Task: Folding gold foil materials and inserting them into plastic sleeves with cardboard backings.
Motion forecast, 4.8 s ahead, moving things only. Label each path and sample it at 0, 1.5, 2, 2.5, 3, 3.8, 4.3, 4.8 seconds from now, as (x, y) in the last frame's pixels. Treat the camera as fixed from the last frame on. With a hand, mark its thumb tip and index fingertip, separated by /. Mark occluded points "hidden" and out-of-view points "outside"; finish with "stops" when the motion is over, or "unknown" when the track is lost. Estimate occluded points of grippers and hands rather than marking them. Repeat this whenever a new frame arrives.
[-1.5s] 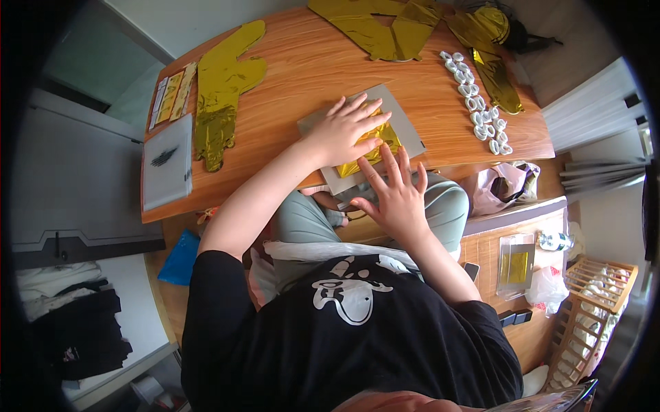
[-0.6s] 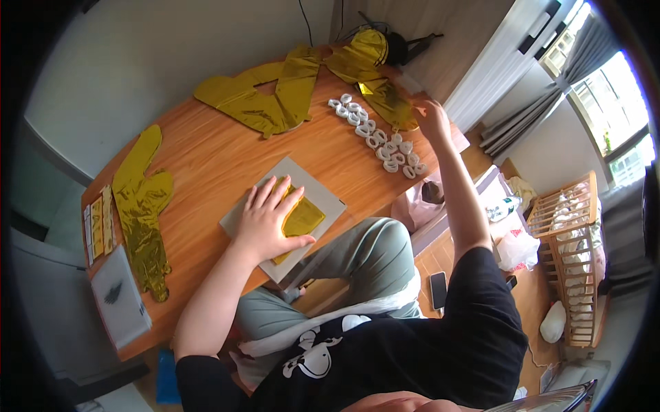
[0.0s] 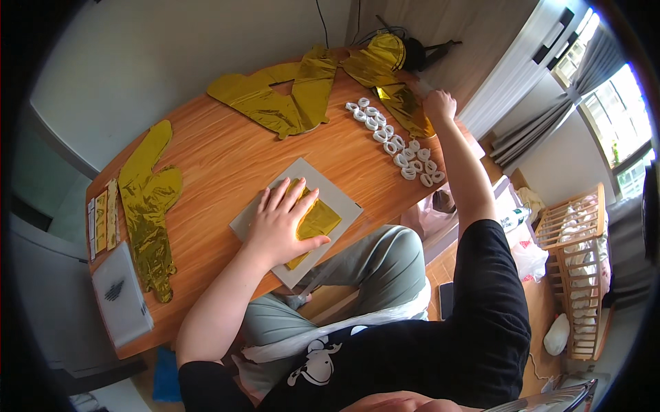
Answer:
clear sleeve with cardboard backing and folded gold foil: hidden (297, 222) (298, 223) (299, 224) (301, 226) (300, 229) (293, 238) (299, 231)
thin translucent straw: hidden (419, 92) (432, 103) (371, 220) (367, 213) (341, 246) hidden hidden
right hand: (426, 98)/(432, 98) (430, 99)/(432, 101) (444, 100)/(447, 100) (397, 233)/(397, 229) (378, 216)/(383, 213) (350, 247)/(348, 231) (311, 284)/(302, 280) (305, 292)/(299, 287)

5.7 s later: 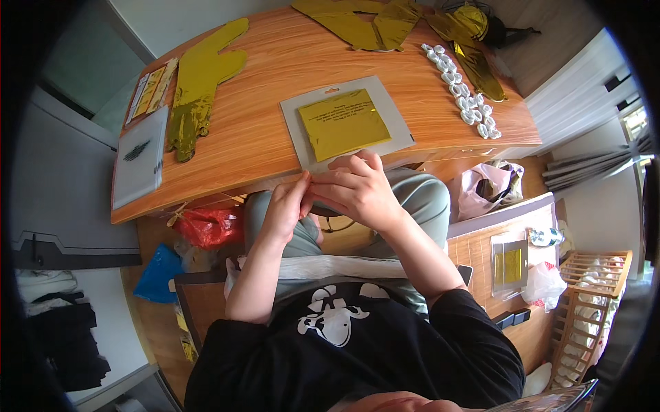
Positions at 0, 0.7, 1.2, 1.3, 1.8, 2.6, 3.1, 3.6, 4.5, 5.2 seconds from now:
clear sleeve with cardboard backing and folded gold foil: (345, 124) (343, 125) (341, 124) (342, 124) (343, 125) (338, 131) (338, 133) (339, 131) (338, 135) (334, 149)
left hand: (302, 171)/(310, 196) (301, 168)/(308, 195) (301, 170)/(313, 196) (300, 170)/(312, 197) (305, 176)/(315, 198) (282, 175)/(275, 193) (356, 140)/(353, 107) unknown
right hand: (323, 199)/(317, 190) (325, 195)/(320, 186) (321, 195)/(317, 184) (320, 193)/(316, 184) (321, 195)/(318, 187) (462, 189)/(462, 183) (362, 188)/(373, 159) (363, 175)/(383, 151) (386, 175)/(384, 159) (393, 179)/(394, 173)

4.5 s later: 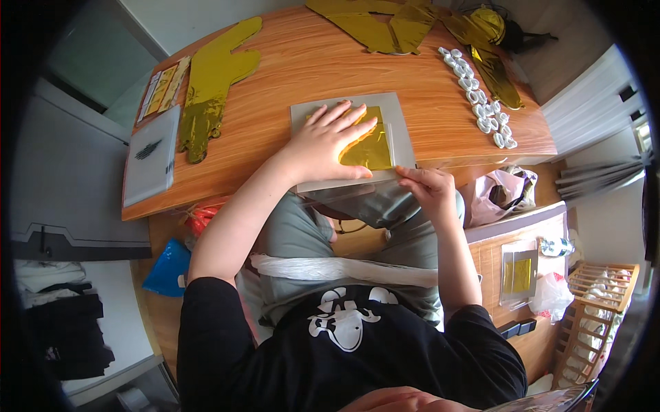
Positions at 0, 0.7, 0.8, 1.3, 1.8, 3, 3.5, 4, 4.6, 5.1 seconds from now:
clear sleeve with cardboard backing and folded gold foil: (353, 140) (348, 155) (348, 155) (341, 149) (341, 145) (322, 170) (393, 234) (553, 280) (546, 284) (534, 297)
thin translucent straw: (390, 142) (392, 153) (391, 154) (384, 153) (383, 150) (372, 198) hidden hidden hidden hidden
left hand: (362, 174)/(372, 119) (317, 211)/(318, 185) (316, 213)/(319, 188) (298, 196)/(305, 187) (290, 184)/(293, 166) (289, 212)/(298, 202) (327, 244)/(331, 235) (494, 393)/(504, 389) (511, 365)/(529, 360) (502, 375)/(513, 365)
right hand: (400, 182)/(399, 167) (407, 187)/(408, 181) (405, 188)/(407, 183) (397, 187)/(398, 180) (395, 178)/(399, 173) (383, 225)/(388, 225) (430, 241)/(448, 209) (565, 293)/(566, 290) (555, 289)/(556, 282) (546, 301)/(546, 294)

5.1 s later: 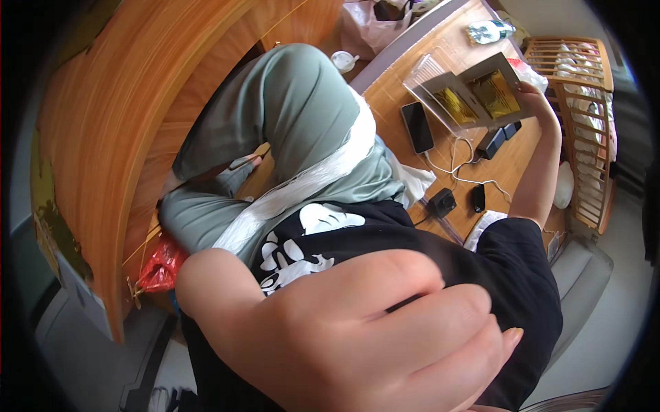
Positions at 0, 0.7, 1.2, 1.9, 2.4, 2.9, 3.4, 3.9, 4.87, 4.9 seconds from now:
clear sleeve with cardboard backing and folded gold foil: (495, 91) (443, 93) stops
left hand: (471, 369)/(497, 329) (286, 191)/(278, 144) (171, 276)/(165, 272) (168, 252)/(169, 248) (154, 269)/(154, 268) (181, 274)/(182, 274) (177, 267)/(179, 268) (178, 277)/(175, 275) (177, 269)/(179, 267) (175, 273)/(176, 270)
right hand: (513, 89)/(507, 82) (288, 159)/(282, 160) (209, 278)/(204, 281) (228, 244)/(228, 244) (126, 133)/(118, 129) (98, 33)/(104, 29) unknown

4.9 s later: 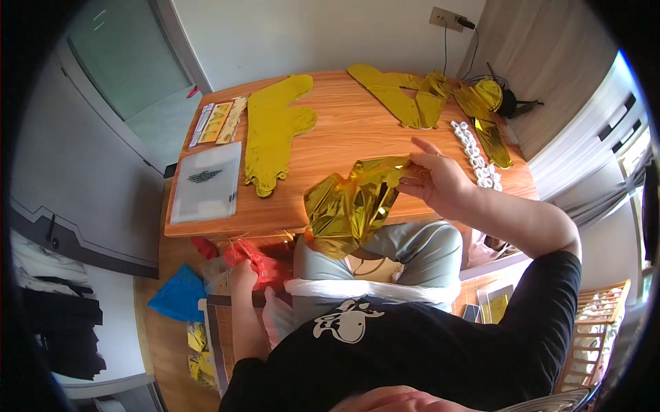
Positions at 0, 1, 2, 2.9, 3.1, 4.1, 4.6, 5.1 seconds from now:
gold foil letter A balloon: (353, 204) (394, 220) (366, 185) (362, 171) (362, 171) (354, 171) (356, 170) (361, 172)
left hand: (250, 267)/(250, 267) (248, 274)/(246, 273) (248, 272)/(248, 268) (242, 257)/(237, 257) (255, 240)/(253, 251) (296, 152)/(289, 161) (314, 163)/(322, 153) (340, 171)/(342, 147)
right hand: (414, 157)/(407, 147) (410, 166)/(407, 162) (377, 169)/(371, 140) (338, 181)/(331, 162) (340, 179)/(334, 160) (372, 159)/(372, 140) unknown

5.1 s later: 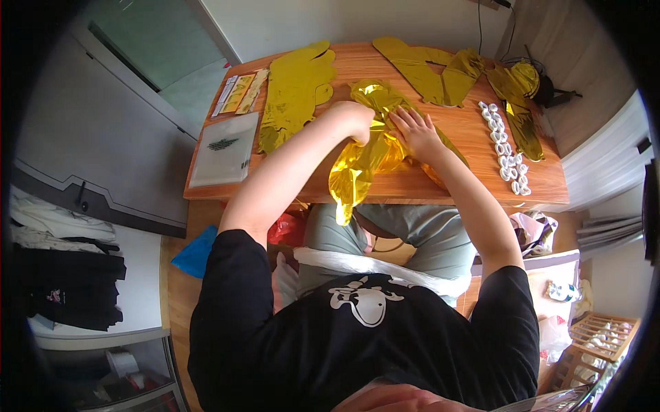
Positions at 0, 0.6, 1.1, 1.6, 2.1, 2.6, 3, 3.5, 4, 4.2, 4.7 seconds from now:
gold foil letter A balloon: (379, 146) (372, 144) (368, 143) (366, 141) (361, 141) (374, 148) (347, 145) (341, 147) (343, 146) (343, 144) (417, 156)
gold foil letter F balloon: (294, 91) (294, 91) (294, 91) (283, 92) (273, 91) (331, 123) (377, 129) (365, 131) (371, 134) (370, 133) (381, 124)
left hand: (355, 143)/(362, 119) (336, 124)/(344, 112) (357, 155)/(357, 124) (311, 118)/(295, 103) (283, 117)/(282, 111) (352, 197)/(351, 185) (340, 169)/(327, 141) (333, 164)/(322, 139) (332, 165)/(320, 138) (331, 165)/(319, 134) (336, 156)/(333, 127)
right hand: (392, 133)/(393, 112) (390, 133)/(392, 112) (382, 143)/(393, 111) (390, 137)/(401, 103) (399, 123)/(401, 102) (365, 125)/(367, 118) (405, 112)/(408, 115) (377, 171)/(381, 143) (379, 173)/(386, 146) (378, 172)/(385, 145) (519, 132)/(519, 127)

